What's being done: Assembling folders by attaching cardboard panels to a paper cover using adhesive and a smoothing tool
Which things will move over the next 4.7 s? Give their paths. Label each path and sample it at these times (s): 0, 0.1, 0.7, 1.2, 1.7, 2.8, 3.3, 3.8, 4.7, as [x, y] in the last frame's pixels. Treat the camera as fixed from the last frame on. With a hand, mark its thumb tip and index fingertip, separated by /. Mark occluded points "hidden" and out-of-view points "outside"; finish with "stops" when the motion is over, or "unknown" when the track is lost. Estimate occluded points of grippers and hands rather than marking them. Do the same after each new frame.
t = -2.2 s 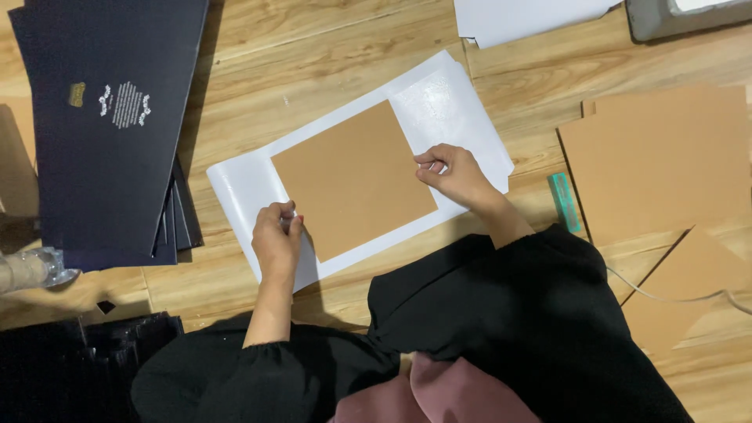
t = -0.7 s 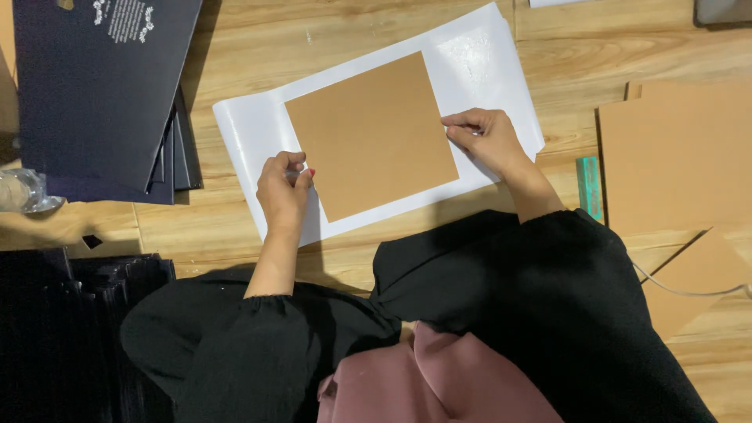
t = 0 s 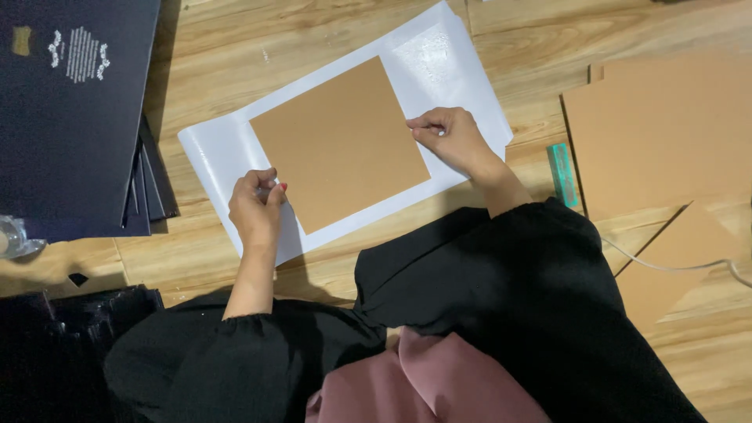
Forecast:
white paper cover with dark outer side: [345, 139] [345, 139] [345, 139] [345, 139] [345, 139] [345, 139] [345, 139] [345, 139] [332, 158]
large square cardboard panel: [340, 145] [339, 143] [340, 146] [342, 148] [345, 148] [344, 147] [344, 148] [334, 158] [325, 157]
left hand: [280, 186]/[273, 175] [280, 185]/[273, 174] [280, 187]/[273, 176] [279, 189]/[273, 180] [281, 189]/[274, 179] [280, 190]/[275, 179] [279, 190]/[273, 178] [266, 189]/[269, 179] [363, 197]/[382, 165]
right hand: [416, 134]/[413, 126] [416, 132]/[412, 124] [418, 133]/[412, 126] [419, 134]/[414, 128] [418, 133]/[412, 127] [415, 132]/[411, 128] [414, 138]/[413, 131] [421, 133]/[412, 118] [485, 129]/[498, 103]

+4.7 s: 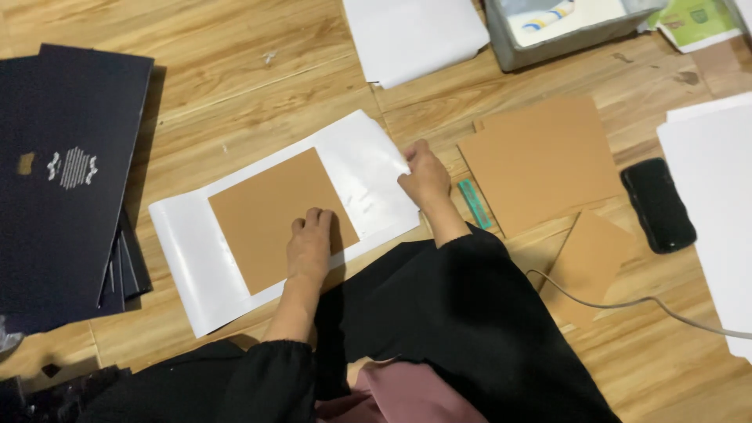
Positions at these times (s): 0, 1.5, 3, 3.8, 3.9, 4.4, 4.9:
narrow cardboard panel: [586, 268] [345, 159] [365, 178] stops
left hand: [317, 247]/[329, 218] [322, 166]/[326, 153] [356, 204]/[333, 164] stops
right hand: [406, 177]/[412, 156] [370, 161]/[387, 126] [390, 173]/[395, 165] stops

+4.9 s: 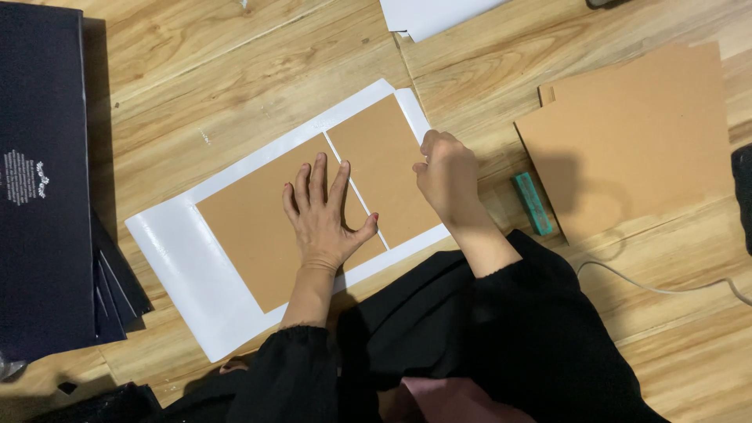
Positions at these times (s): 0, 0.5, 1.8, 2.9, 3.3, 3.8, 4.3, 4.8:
narrow cardboard panel: [387, 170] [386, 170] [390, 182] [390, 182] [390, 182] [392, 178] [401, 178] [399, 181]
left hand: [376, 217]/[347, 164] [374, 217]/[346, 164] [241, 290]/[246, 281] outside unknown
right hand: [418, 167]/[426, 155] [418, 165]/[427, 155] [426, 184]/[425, 179] [403, 225]/[409, 197] [429, 127]/[457, 110] [371, 149]/[404, 96] [380, 144]/[407, 91] [391, 156]/[414, 106]

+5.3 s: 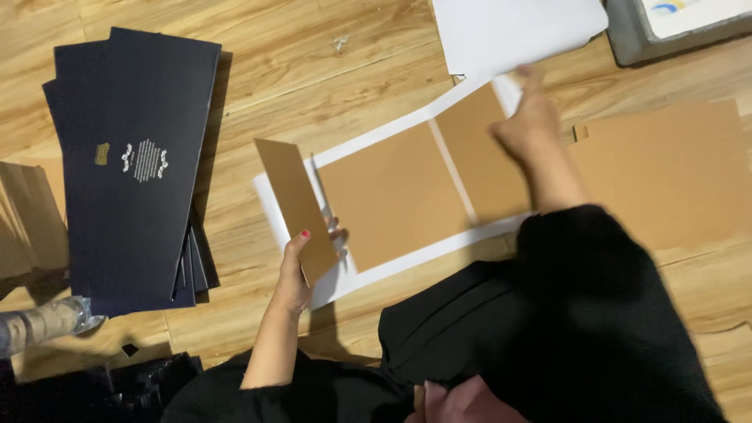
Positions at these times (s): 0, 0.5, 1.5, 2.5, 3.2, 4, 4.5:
white paper cover with dark outer side: [397, 195] [422, 182] [427, 176] [412, 184] stops
large square cardboard panel: [394, 196] [418, 182] stops
narrow cardboard panel: [488, 153] [508, 142] stops
narrow cardboard panel: [298, 211] [328, 220] [373, 198] [323, 223] stops
left hand: [308, 233]/[328, 216] [325, 251]/[321, 235] [295, 245]/[285, 235] [299, 249]/[268, 212] [321, 271]/[294, 220] [332, 281]/[290, 215] [342, 248]/[310, 170]
right hand: [495, 130]/[520, 73] [365, 216]/[370, 204] [396, 200]/[394, 192] [345, 230]/[346, 205] [351, 236]/[346, 210] [356, 248]/[347, 202] [359, 258]/[344, 204]

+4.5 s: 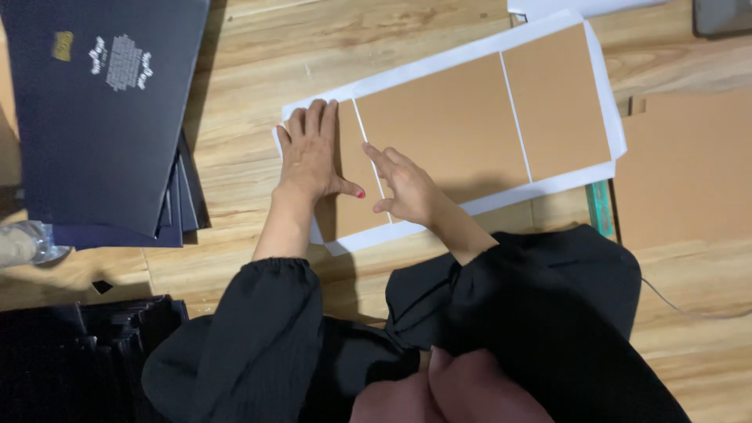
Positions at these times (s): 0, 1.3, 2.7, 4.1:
white paper cover with dark outer side: [447, 136] [447, 136] [423, 148] [363, 94]
large square cardboard panel: [444, 137] [444, 137] [417, 148] [353, 94]
narrow cardboard panel: [556, 103] [556, 103] [514, 88] outside
narrow cardboard panel: [338, 168] [338, 168] [338, 209] [398, 195]
left hand: [358, 199]/[331, 103] [360, 193]/[334, 103] [358, 217]/[306, 138] [366, 134]/[396, 100]
right hand: [375, 212]/[366, 149] [386, 229]/[364, 162] [519, 104]/[576, 74] [440, 168]/[476, 138]

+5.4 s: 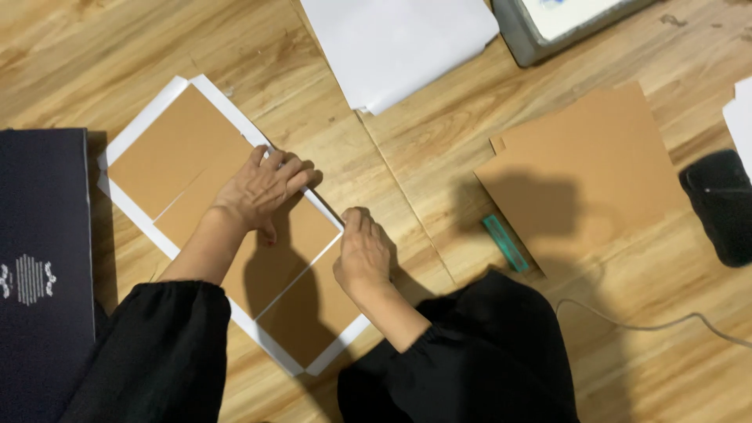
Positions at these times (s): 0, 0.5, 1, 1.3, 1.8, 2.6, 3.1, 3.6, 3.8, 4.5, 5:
white paper cover with dark outer side: [248, 228] [238, 223] [238, 227] [235, 233] [233, 244] [233, 262] stops
green smoothing tool: [506, 243] [506, 243] [506, 243] [492, 234] [317, 243] [338, 300] [328, 289] [248, 197] [256, 199] [204, 156] [193, 157]
left hand: [268, 243]/[305, 179] [226, 160]/[240, 138] [300, 283]/[299, 198] [299, 285]/[294, 207] [289, 295]/[291, 221] [294, 305]/[282, 226] [295, 307]/[277, 219] [296, 306]/[282, 226] [308, 282]/[279, 222] [302, 272]/[273, 224] [300, 274]/[271, 225]
right hand: [342, 256]/[344, 222] [341, 254]/[321, 217] [373, 255]/[364, 224] [494, 244]/[509, 236] [338, 253]/[329, 242] [343, 290]/[347, 290] [347, 285]/[338, 278] [275, 205]/[264, 197] [272, 201]/[267, 189] [236, 167]/[227, 158] [219, 154]/[219, 151]

